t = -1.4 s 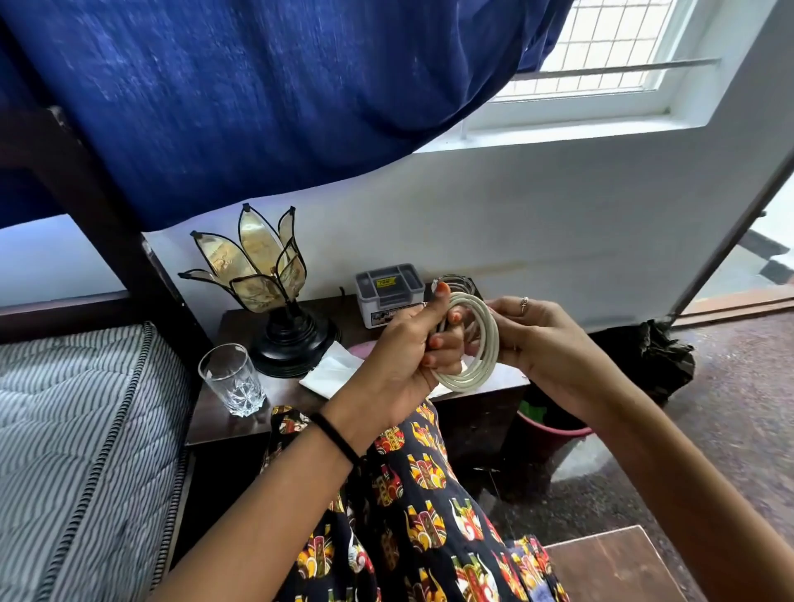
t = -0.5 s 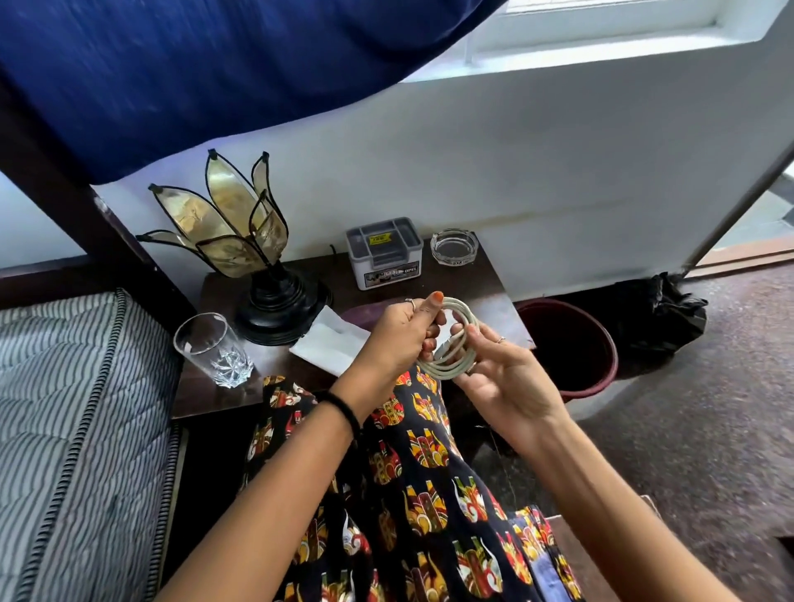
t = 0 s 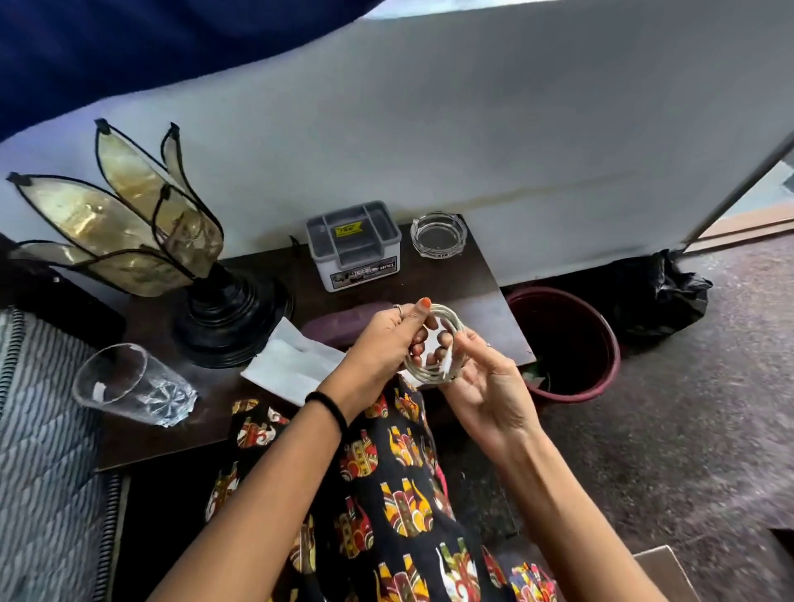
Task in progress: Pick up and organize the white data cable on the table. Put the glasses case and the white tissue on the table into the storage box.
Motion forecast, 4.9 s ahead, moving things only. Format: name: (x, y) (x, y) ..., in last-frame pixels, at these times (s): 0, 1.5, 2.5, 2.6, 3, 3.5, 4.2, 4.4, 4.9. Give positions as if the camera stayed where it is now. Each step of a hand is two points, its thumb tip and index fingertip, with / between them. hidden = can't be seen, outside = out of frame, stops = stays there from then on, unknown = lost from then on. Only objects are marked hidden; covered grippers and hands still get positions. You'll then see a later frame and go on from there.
coiled white data cable: (434, 344) (459, 284) stops
maroon glasses case: (344, 326) (344, 326) (342, 319) (346, 306) (362, 297) (371, 300) stops
white tissue: (292, 365) (292, 365) (326, 365) (327, 363) (325, 361) (327, 361) (262, 366) (260, 366) (299, 353)
grey plastic storage box: (354, 246) (354, 246) (354, 246) (354, 246) (354, 246) (354, 246) (349, 240) (346, 236) (338, 231)
left hand: (430, 297)/(438, 326) (386, 290)/(387, 289) (323, 350)/(293, 316) (322, 347)/(294, 320) (321, 339)/(304, 321) (321, 335)/(303, 313) (329, 326)/(303, 295) (327, 326)/(302, 296) (254, 354)/(258, 343)
right hand: (448, 334)/(431, 317) (467, 288)/(471, 272) (371, 333)/(363, 295) (375, 322)/(370, 292) (390, 287)/(397, 302) (395, 290)/(401, 291) (345, 266)/(362, 257) (343, 263)/(359, 254) (309, 348)/(313, 327)

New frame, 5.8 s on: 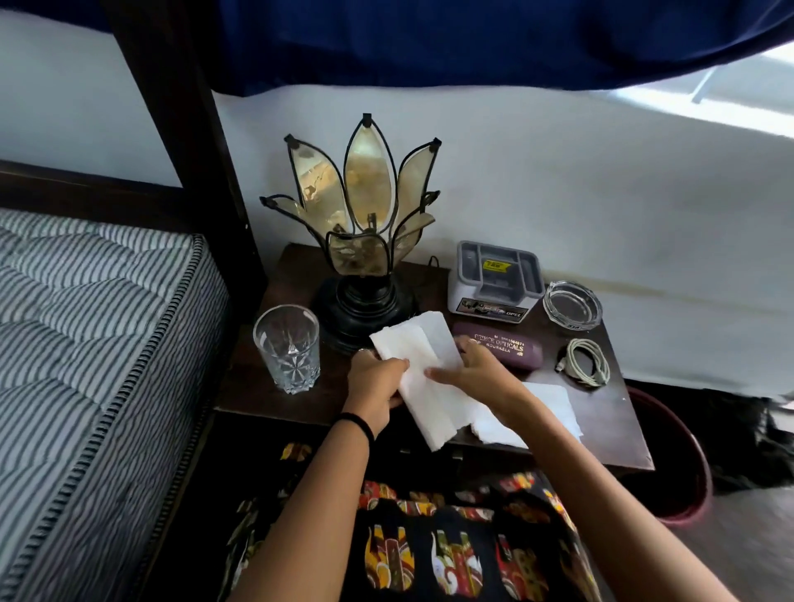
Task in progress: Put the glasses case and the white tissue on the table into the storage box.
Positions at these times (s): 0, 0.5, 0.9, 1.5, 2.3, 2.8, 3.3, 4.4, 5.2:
white tissue: (427, 375) (512, 320) (526, 306) (509, 310) (590, 288) (571, 245) (550, 261) stops
white tissue: (543, 415) (543, 415) (543, 415) (543, 415) (543, 415) (543, 415) (543, 415) (526, 403) (513, 341)
left hand: (404, 364)/(399, 351) (500, 332)/(488, 318) (497, 312)/(493, 293) (472, 268)/(491, 304) (475, 293)/(478, 283) (466, 290)/(471, 284) (468, 290)/(472, 285) (494, 399)/(468, 375) (481, 338)/(472, 324)
right hand: (423, 371)/(434, 355) (537, 358)/(545, 344) (557, 331)/(559, 308) (558, 304)/(546, 303) (607, 290)/(609, 286) (588, 240)/(591, 241) (556, 254)/(577, 244) (548, 410)/(548, 404) (526, 343)/(548, 322)

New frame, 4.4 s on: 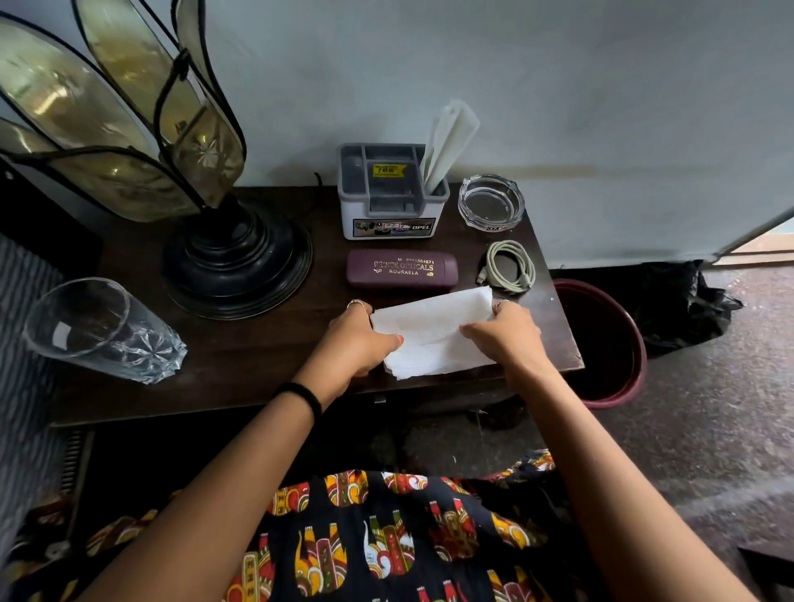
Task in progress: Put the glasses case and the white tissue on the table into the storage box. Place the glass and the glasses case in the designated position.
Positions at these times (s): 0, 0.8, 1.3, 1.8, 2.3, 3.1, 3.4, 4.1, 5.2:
white tissue: (434, 333) (386, 268) (367, 277) (373, 257) (391, 250) (429, 194) (392, 120) (353, 142) (354, 143)
left hand: (402, 334)/(375, 310) (359, 269)/(350, 251) (316, 278)/(319, 252) (312, 254)/(319, 237) (345, 252)/(339, 251) (336, 265)/(326, 261) (347, 277)/(335, 273) (349, 265)/(325, 252) (265, 411)/(234, 410)
right hand: (468, 331)/(471, 323) (414, 264)/(443, 230) (408, 283)/(394, 253) (424, 263)/(413, 245) (449, 237)/(435, 214) (421, 206)/(420, 213) (381, 128)/(395, 146) (352, 166)/(368, 168) (137, 339)/(111, 327)

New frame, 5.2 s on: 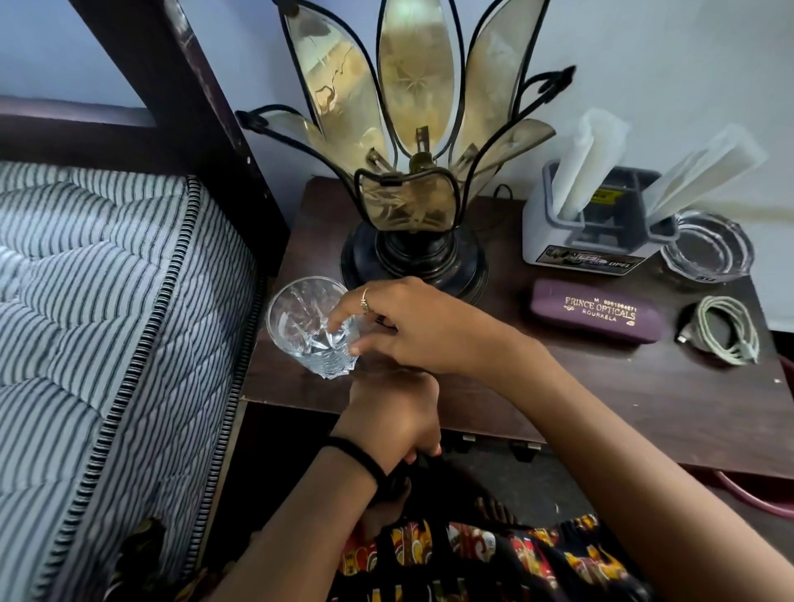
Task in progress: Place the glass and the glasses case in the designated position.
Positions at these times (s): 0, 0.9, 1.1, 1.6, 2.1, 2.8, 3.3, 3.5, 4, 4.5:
clear drinking glass: (315, 328) (558, 319) (660, 318) outside (777, 209) (755, 216) stops
left hand: (434, 436)/(413, 432) (496, 412)/(499, 388) (504, 409)/(506, 388) (490, 394)/(491, 386) (485, 388)/(483, 381) (478, 386)/(472, 379) (552, 337)/(508, 298) (590, 350)/(531, 284) (571, 342)/(515, 287) (574, 321)/(530, 264)
right hand: (348, 345)/(325, 327) (588, 327)/(585, 323) (676, 325)/(685, 316) (793, 221)/outside (779, 213)/(784, 214) (774, 220)/(781, 210) (709, 271)/(717, 296) (635, 300)/(652, 317) (612, 297)/(629, 307) (675, 303)/(653, 289)

